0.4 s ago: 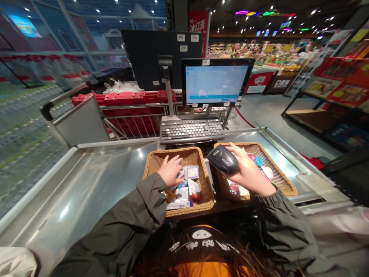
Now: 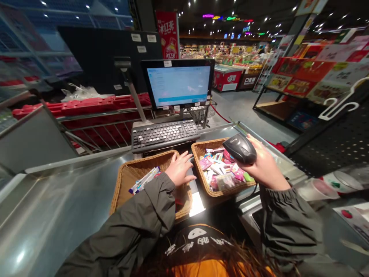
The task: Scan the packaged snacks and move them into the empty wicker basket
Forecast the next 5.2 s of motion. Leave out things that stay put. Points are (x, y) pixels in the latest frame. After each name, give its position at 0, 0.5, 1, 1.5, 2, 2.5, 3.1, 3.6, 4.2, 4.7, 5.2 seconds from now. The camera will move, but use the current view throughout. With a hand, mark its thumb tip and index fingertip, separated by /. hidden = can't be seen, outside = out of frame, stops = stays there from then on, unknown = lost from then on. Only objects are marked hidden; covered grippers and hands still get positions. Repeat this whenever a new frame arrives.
black handheld barcode scanner: (239, 149) (250, 147) (250, 143) (230, 145) (205, 152) (195, 155) (190, 158) (178, 165) (163, 175) (178, 170) (248, 147)
flat pink snack box: (205, 163) (205, 163) (205, 158) (199, 132) (186, 131) (177, 132) (167, 138) (150, 161) (139, 183) stops
left hand: (195, 178)/(192, 168) (207, 172)/(203, 160) (205, 163)/(203, 153) (195, 141)/(192, 129) (180, 142)/(176, 128) (171, 145)/(166, 130) (161, 151)/(155, 137) (143, 172)/(137, 163) (137, 194)/(129, 186) (149, 192)/(149, 179) (205, 167)/(200, 160)
right hand: (237, 161)/(236, 149) (249, 158)/(247, 143) (249, 154)/(247, 138) (232, 155)/(226, 141) (210, 162)/(200, 147) (202, 166)/(192, 152) (197, 169)/(187, 156) (184, 177)/(174, 164) (169, 185)/(159, 173) (184, 181)/(174, 169) (245, 156)/(245, 142)

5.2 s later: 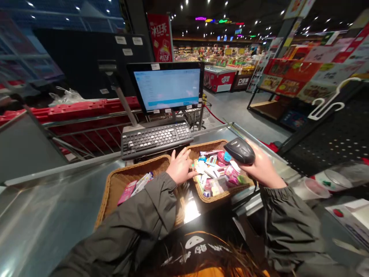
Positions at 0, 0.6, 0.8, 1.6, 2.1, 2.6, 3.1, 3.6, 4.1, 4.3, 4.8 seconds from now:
black handheld barcode scanner: (239, 151) (245, 145) (243, 144) (211, 159) (186, 167) (176, 173) (170, 176) (162, 183) (159, 186) (170, 182) (235, 149)
long pink and yellow snack box: (209, 153) (209, 153) (209, 153) (176, 146) (158, 154) (148, 157) (138, 166) (132, 188) (132, 200) (134, 208) (134, 208)
left hand: (197, 172)/(192, 165) (213, 151)/(212, 151) (213, 149)/(212, 152) (167, 150)/(170, 152) (140, 163)/(141, 167) (126, 169)/(127, 173) (115, 178)/(119, 181) (115, 200)/(122, 199) (127, 221)/(130, 215) (126, 230)/(128, 219) (190, 175)/(185, 166)
right hand: (236, 161)/(236, 145) (243, 155)/(243, 140) (242, 152)/(241, 138) (215, 169)/(206, 153) (194, 178)/(181, 164) (184, 184)/(171, 171) (178, 187)/(163, 175) (170, 194)/(156, 182) (167, 197)/(153, 186) (177, 192)/(164, 179) (232, 160)/(231, 145)

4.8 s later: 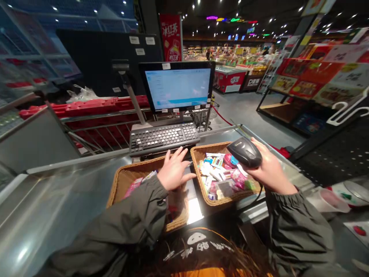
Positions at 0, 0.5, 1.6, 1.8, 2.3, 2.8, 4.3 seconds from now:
black handheld barcode scanner: (244, 152) (254, 151) (231, 155) (219, 157) (203, 162) (198, 165) (187, 177)
long light blue snack box: hidden hidden (199, 138) (190, 140) (175, 141) (169, 144) (153, 184)
left hand: (195, 176)/(190, 167) (226, 164)/(219, 159) (191, 146)/(190, 140) (182, 148)/(180, 142) (166, 149)/(164, 143) (161, 152)/(159, 146) (152, 189)/(149, 184)
right hand: (241, 164)/(240, 148) (253, 161)/(251, 146) (233, 166)/(227, 150) (223, 168)/(214, 154) (208, 173)/(198, 159) (204, 177)/(193, 161) (194, 189)/(182, 173)

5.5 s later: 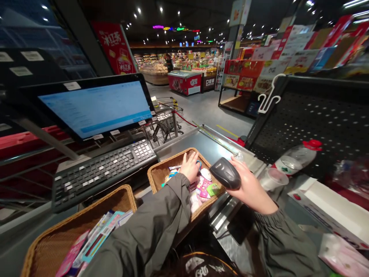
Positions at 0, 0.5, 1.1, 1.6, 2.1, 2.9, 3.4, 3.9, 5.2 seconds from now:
black handheld barcode scanner: (225, 173) (228, 167) (218, 165) (178, 174) (138, 199) (126, 211) (123, 214) (118, 220) (163, 182)
small blue candy container: (198, 164) (191, 162) (184, 155) (140, 157) (99, 177) (95, 186) (86, 195) (73, 227) outside
left hand: (199, 178)/(200, 167) (191, 166)/(191, 164) (178, 158)/(180, 155) (126, 166)/(129, 161) (76, 193)/(81, 185) (71, 206)/(76, 196) (61, 215)/(66, 205) (48, 249)/(53, 239) (88, 267)/(98, 247)
right hand: (224, 184)/(222, 168) (229, 178)/(224, 163) (218, 177)/(214, 160) (182, 186)/(172, 169) (147, 211)/(131, 197) (137, 225)/(118, 208) (134, 228)/(114, 212) (130, 233)/(112, 223) (164, 199)/(160, 180)

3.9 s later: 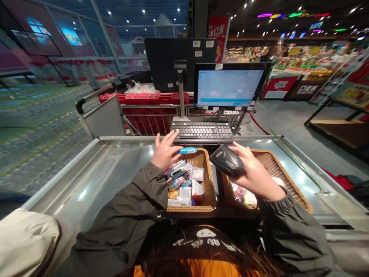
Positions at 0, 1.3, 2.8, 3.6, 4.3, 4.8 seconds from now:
black handheld barcode scanner: (227, 161) (268, 156) (317, 158) (313, 161) (317, 162) (314, 161)
small blue candy container: (187, 151) (176, 201) stops
round red candy tub: (264, 164) (264, 164) (264, 164) (264, 164) (266, 160) (262, 140)
left hand: (181, 153)/(182, 150) (193, 176)/(197, 170) (267, 160)/(261, 158) (265, 160)/(257, 159) (269, 161)/(263, 161) (255, 137)/(253, 138)
right hand: (232, 173)/(224, 160) (263, 168)/(264, 154) (311, 166)/(315, 152) (309, 170)/(310, 156) (312, 171)/(314, 155) (310, 171)/(311, 155)

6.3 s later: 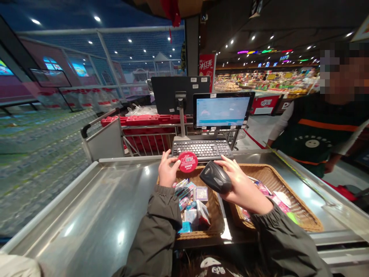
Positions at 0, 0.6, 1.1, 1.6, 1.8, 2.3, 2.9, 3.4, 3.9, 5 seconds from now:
black handheld barcode scanner: (215, 177) (209, 179) (207, 182) (209, 180) (209, 181) (210, 184) (247, 182) (296, 181) (302, 180) (292, 179)
round red candy tub: (187, 162) (182, 165) (177, 166) (175, 174) (175, 183) (188, 213) (198, 218) hidden hidden hidden
long pink and yellow snack box: hidden hidden hidden hidden hidden hidden hidden (251, 175) (251, 175) (247, 168)
left hand: (178, 161)/(178, 161) (172, 164)/(173, 164) (168, 166)/(169, 166) (167, 172)/(167, 173) (169, 180)/(169, 181) (184, 207)/(184, 207) (209, 201)/(209, 193) (269, 205)/(262, 194) (268, 200)/(263, 196) (243, 172)/(243, 169)
right hand: (223, 189)/(211, 173) (217, 191)/(206, 176) (213, 195)/(201, 179) (215, 193)/(205, 178) (217, 194)/(206, 179) (216, 197)/(206, 181) (252, 197)/(244, 178) (299, 194)/(293, 180) (303, 192)/(299, 177) (293, 191)/(289, 175)

